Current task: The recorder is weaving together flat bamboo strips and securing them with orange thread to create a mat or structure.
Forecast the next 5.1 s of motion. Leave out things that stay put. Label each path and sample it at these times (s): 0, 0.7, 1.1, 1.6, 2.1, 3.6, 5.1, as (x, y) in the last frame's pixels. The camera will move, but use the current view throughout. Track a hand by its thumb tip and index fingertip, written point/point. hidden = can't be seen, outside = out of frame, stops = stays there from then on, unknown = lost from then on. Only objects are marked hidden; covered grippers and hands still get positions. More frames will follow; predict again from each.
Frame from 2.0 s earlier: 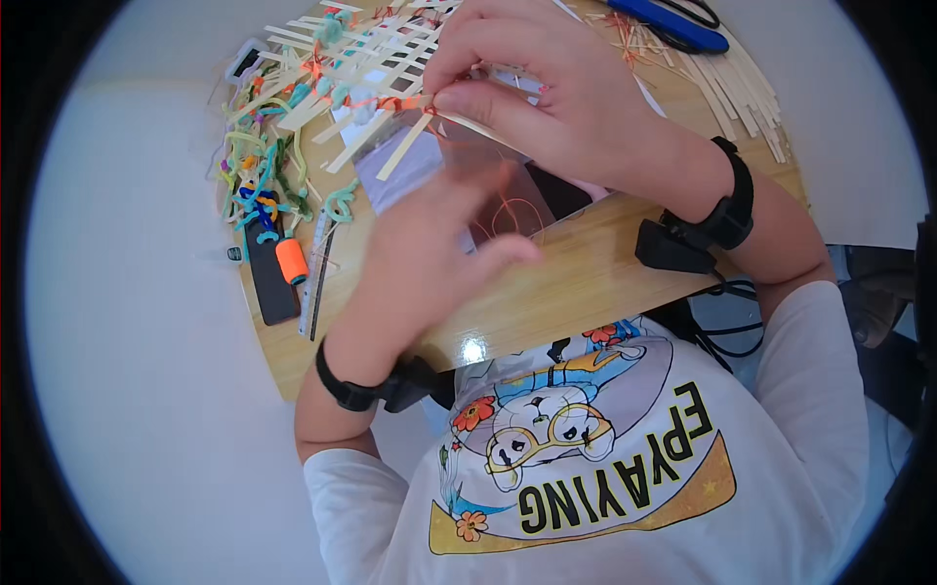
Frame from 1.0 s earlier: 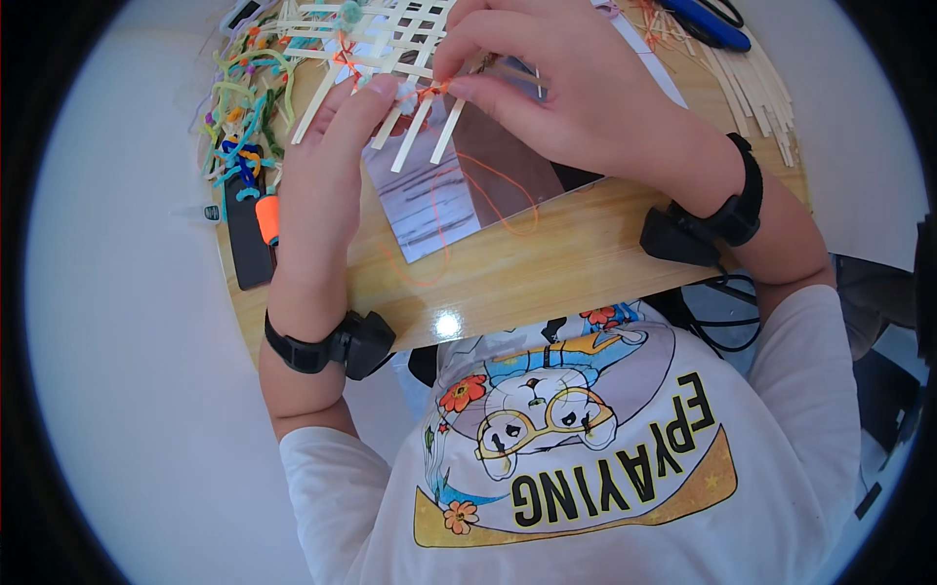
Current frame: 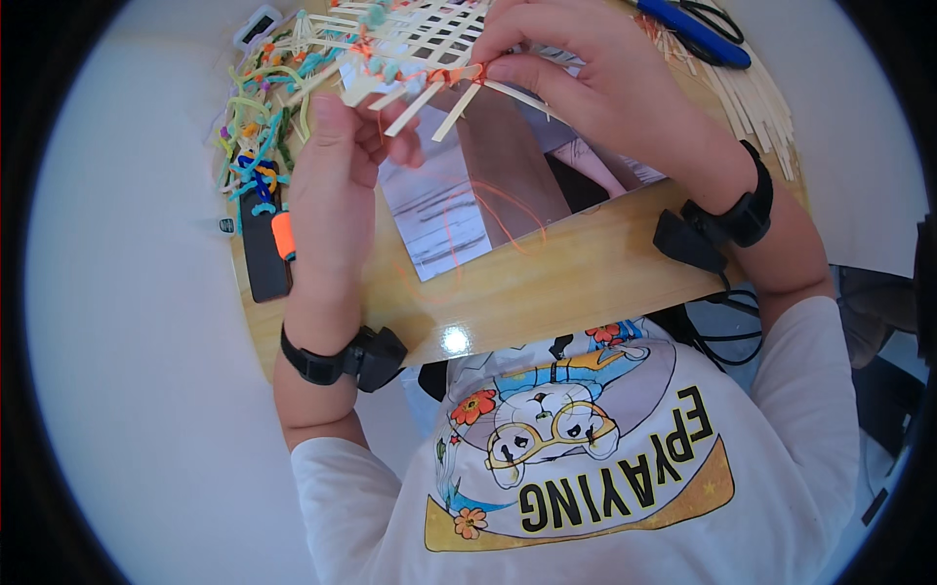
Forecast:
woven bamboo strip mat: (425, 37) (440, 16) (430, 63) (428, 83) (447, 48) (449, 77) (425, 69)
length of orange thread: (490, 208) (490, 208) (485, 194) (483, 189) (497, 175) (503, 206) (503, 200)
left hand: (312, 101)/(399, 113) (412, 126)/(403, 73) (452, 131)/(453, 111) (464, 142)/(464, 131) (503, 174)/(497, 159) (451, 139)/(444, 128) (414, 141)/(431, 102)
right hand: (498, 80)/(493, 70) (504, 52)/(495, 42) (477, 103)/(475, 87) (475, 121)/(469, 106) (495, 93)/(492, 83) (500, 128)/(486, 130) (565, 101)/(551, 86)

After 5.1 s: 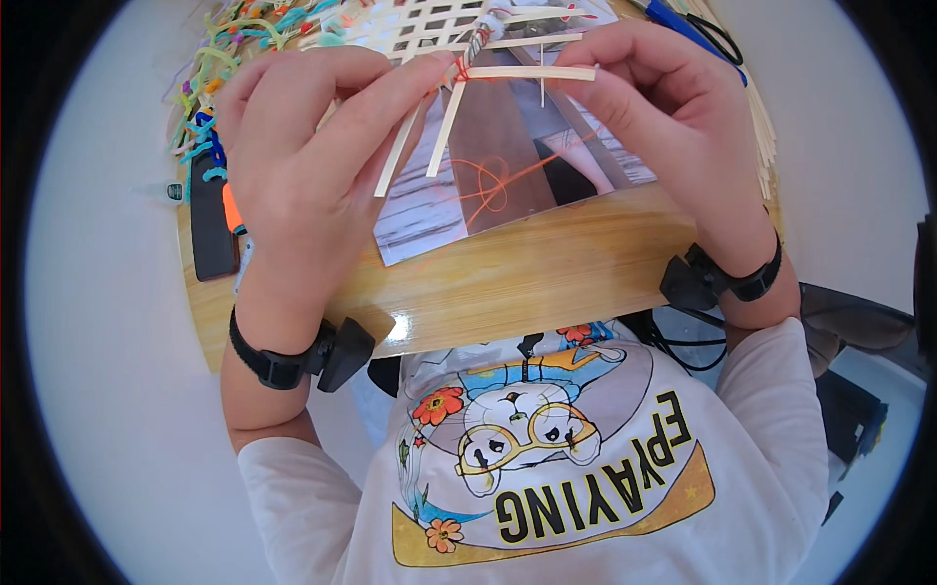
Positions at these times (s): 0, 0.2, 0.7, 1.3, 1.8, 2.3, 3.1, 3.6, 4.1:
woven bamboo strip mat: (432, 26) (423, 28) (442, 31) (421, 21) (411, 9) (432, 21) (448, 36) (456, 43) (459, 33)
length of orange thread: (493, 183) (495, 180) (503, 178) (472, 164) (457, 189) (479, 191) (485, 177) (488, 178) (493, 180)
left hand: (400, 106)/(434, 63) (400, 103)/(440, 67) (413, 111)/(464, 82) (414, 102)/(443, 56) (397, 79)/(425, 43) (415, 97)/(415, 56) (413, 98)/(419, 63) (440, 125)/(451, 75) (450, 133)/(475, 98)
right hand: (579, 87)/(564, 69) (582, 73)/(582, 74) (601, 70)/(601, 65) (485, 225)/(468, 185) (476, 160)/(442, 163) (470, 151)/(453, 155) (496, 99)/(461, 83) (478, 110)/(466, 110) (495, 109)/(490, 108)

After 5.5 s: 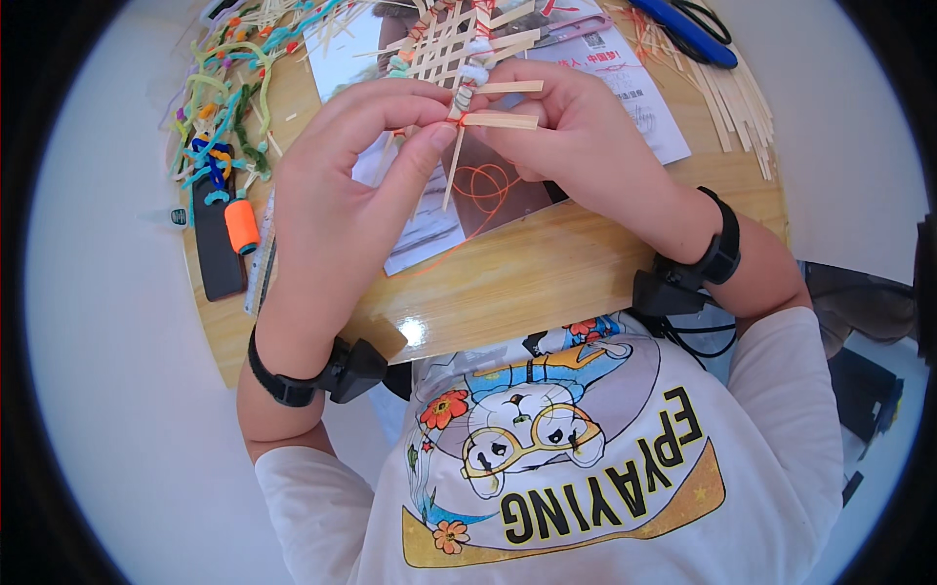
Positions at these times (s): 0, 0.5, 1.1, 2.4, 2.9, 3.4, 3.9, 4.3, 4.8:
woven bamboo strip mat: (442, 51) (454, 50) (398, 49) (378, 46) (372, 52) (435, 72) (434, 66) (412, 59) (450, 40)
length of orange thread: (488, 184) (485, 186) (485, 184) (450, 177) (461, 185) (492, 181) (490, 178) (486, 177) (490, 185)
left hand: (445, 137)/(434, 117) (449, 145)/(436, 112) (420, 133)/(419, 118) (438, 118)/(423, 109) (389, 85)/(381, 76) (451, 162)/(445, 147) (444, 151)/(436, 138) (423, 137)/(416, 124) (438, 132)/(438, 97)
right hand: (477, 127)/(469, 126) (470, 127)/(468, 135) (501, 100)/(496, 121) (490, 199)/(469, 180) (503, 215)/(472, 204) (518, 59)/(502, 71) (522, 57)/(502, 54) (495, 108)/(465, 82) (483, 124)/(461, 134)

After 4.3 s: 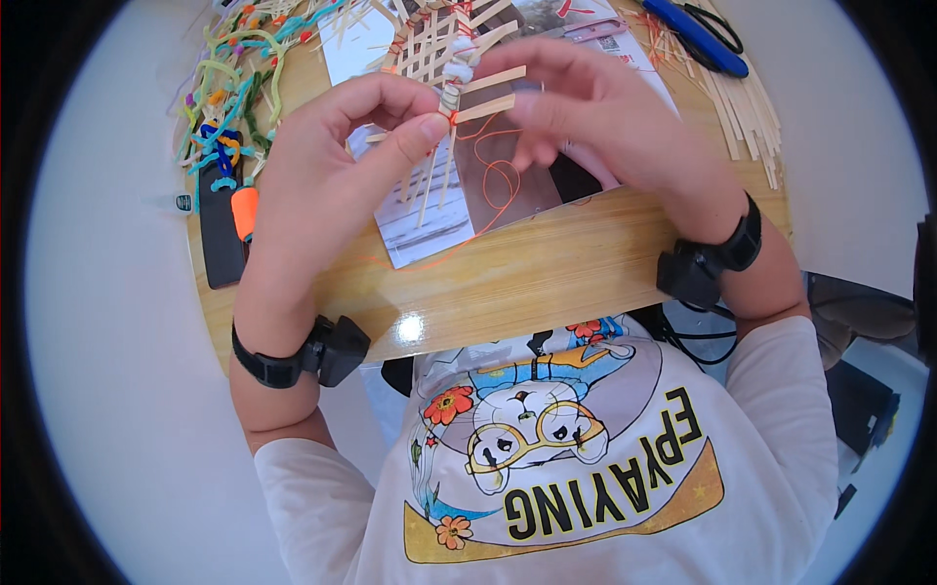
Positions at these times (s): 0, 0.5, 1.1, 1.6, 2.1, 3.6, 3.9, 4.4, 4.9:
woven bamboo strip mat: (429, 51) (469, 35) (477, 27) (493, 53) (468, 64) (430, 19) (449, 34) (504, 81) (336, 6)
length of orange thread: (498, 173) (503, 180) (499, 180) (500, 183) (501, 174) (507, 166) (522, 168) (504, 208) (520, 160)
left hand: (437, 130)/(430, 117) (453, 126)/(454, 91) (455, 148)/(474, 75) (457, 143)/(446, 78) (419, 121)/(425, 88) (389, 103)/(385, 77) (397, 108)/(387, 79) (446, 158)/(464, 133) (275, 73)/(256, 56)
right hand: (511, 105)/(481, 78) (498, 120)/(475, 129) (510, 102)/(476, 110) (518, 112)/(481, 125) (495, 124)/(476, 136) (587, 95)/(572, 78) (585, 119)/(568, 100) (521, 197)/(512, 176) (522, 99)/(505, 127)

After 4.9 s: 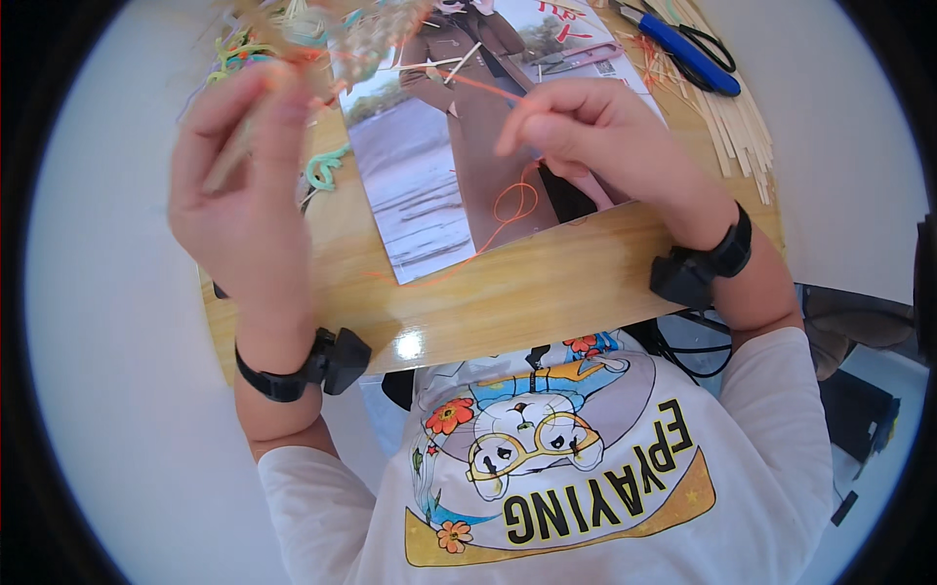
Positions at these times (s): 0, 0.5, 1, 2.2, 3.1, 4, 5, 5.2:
woven bamboo strip mat: (351, 32) (167, 63) (240, 40) (388, 43) (459, 97) (442, 96) (465, 46) (434, 68)
length of orange thread: (520, 183) (576, 97) (536, 108) (550, 151) (520, 150) (467, 133) (486, 190) (502, 211)
left hand: (293, 95)/(274, 76) (123, 111)/(132, 90) (242, 62)/(220, 54) (365, 125)/(357, 103) (402, 117)/(388, 89) (417, 134)/(399, 105) (401, 144)/(404, 115) (405, 168)/(417, 153)
right hand: (522, 125)/(507, 151) (662, 74)/(650, 98) (715, 99)/(706, 81) (676, 56)/(637, 22) (526, 81)/(515, 50) (514, 99)/(498, 82) (669, 41)/outside (570, 68)/(560, 34)

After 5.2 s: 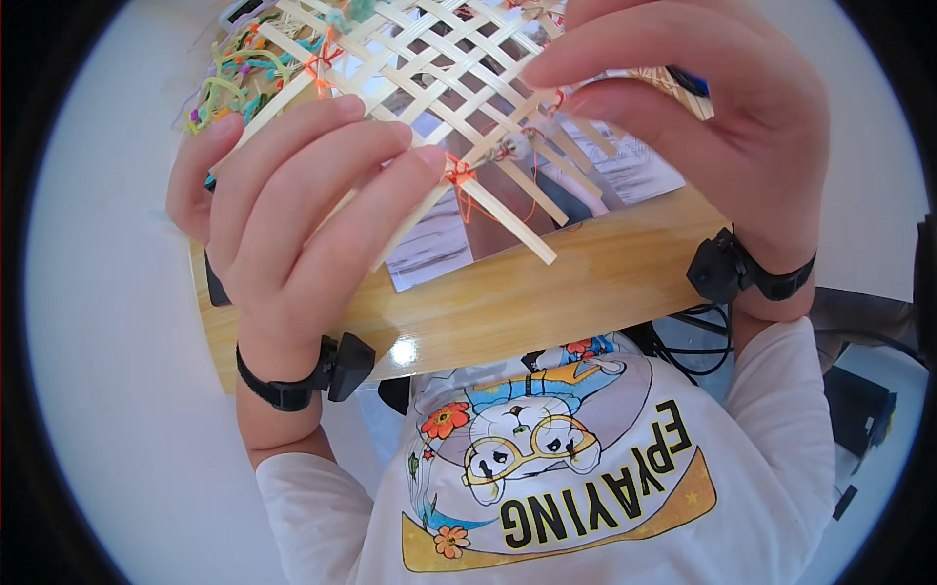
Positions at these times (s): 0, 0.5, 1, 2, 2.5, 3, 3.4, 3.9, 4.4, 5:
woven bamboo strip mat: (439, 73) (454, 92) (453, 97) (451, 106) (484, 100) (447, 65) (436, 81) (422, 81) (421, 73) (413, 70)
length of orange thread: (505, 216) (514, 222) (499, 222) (508, 223) (479, 201) (471, 186) (486, 167) (502, 123) (476, 148) (511, 222)
left hand: (408, 173)/(422, 158) (443, 198)/(450, 196) unknown
right hand: (576, 76)/(568, 42) (538, 184)/(516, 160) (517, 218)/(513, 190) (528, 213)/(505, 184) (563, 111)/(547, 92) (481, 132)/(473, 118) (498, 104)/(486, 92) (548, 90)/(543, 52) (481, 107)/(475, 92) (631, 503)/(566, 510)

